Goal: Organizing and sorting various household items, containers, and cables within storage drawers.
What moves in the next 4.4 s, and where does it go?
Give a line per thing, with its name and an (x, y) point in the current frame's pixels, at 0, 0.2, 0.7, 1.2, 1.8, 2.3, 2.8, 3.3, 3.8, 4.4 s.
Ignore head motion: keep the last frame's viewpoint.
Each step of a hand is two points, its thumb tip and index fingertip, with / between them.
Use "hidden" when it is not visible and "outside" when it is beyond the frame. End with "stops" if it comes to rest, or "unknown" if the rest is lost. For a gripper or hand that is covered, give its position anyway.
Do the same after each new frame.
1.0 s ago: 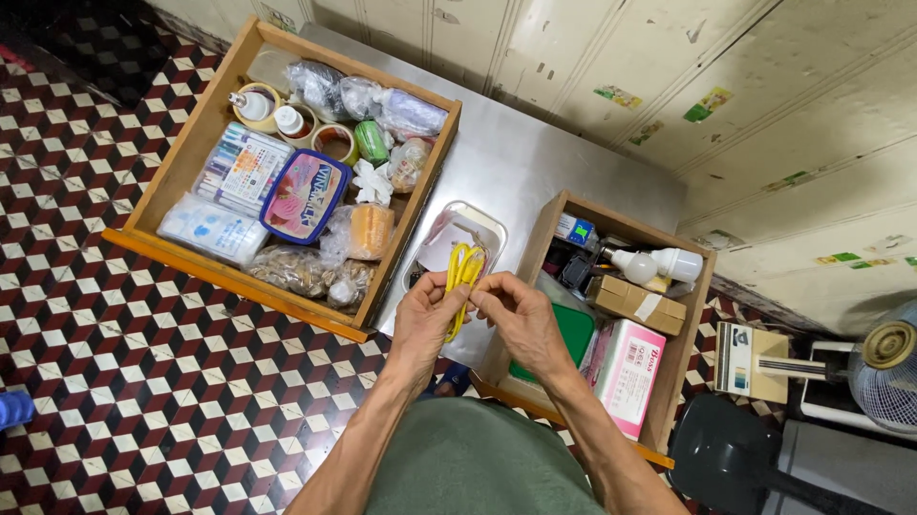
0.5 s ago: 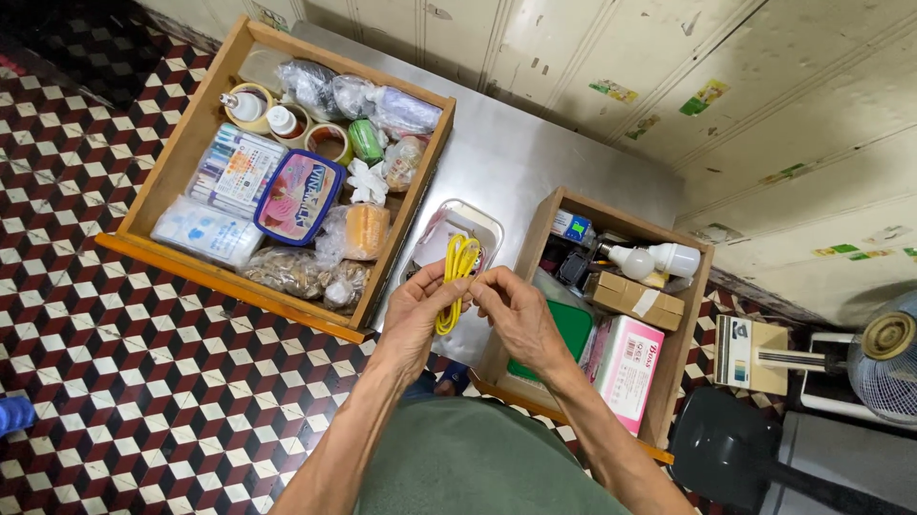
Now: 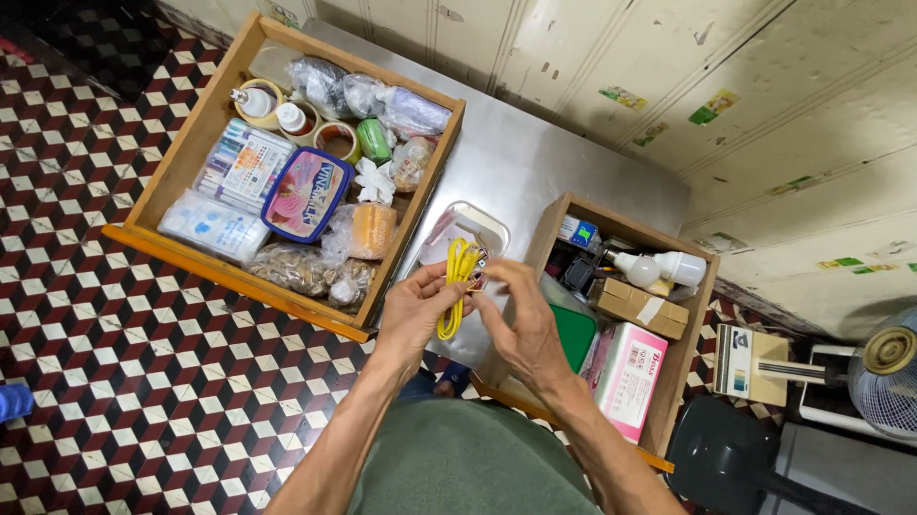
coiled yellow cable: (456, 286) (457, 290) (473, 310) (468, 339) (481, 340) (454, 317) (473, 279) stops
green plastic lid: (567, 340) (567, 340) (567, 340) (567, 340) (567, 340) (567, 340) (567, 340) (567, 340) (567, 344) (529, 283)
left hand: (465, 287)/(459, 266) (467, 290)/(461, 271) (480, 316)/(483, 294) (476, 314)/(478, 325) (438, 312)/(459, 319) (465, 337)/(457, 327) (457, 298)/(466, 287) (462, 299)/(452, 266) (464, 303)/(464, 267) (447, 278)/(434, 224)
right hand: (478, 297)/(485, 273) (474, 302)/(468, 289) (484, 315)/(484, 318) (482, 335)/(484, 342) (500, 343)/(498, 352) (474, 323)/(467, 328) (454, 319)/(457, 297) (505, 332)/(505, 324) (523, 348)/(576, 336) (554, 304)/(577, 300)

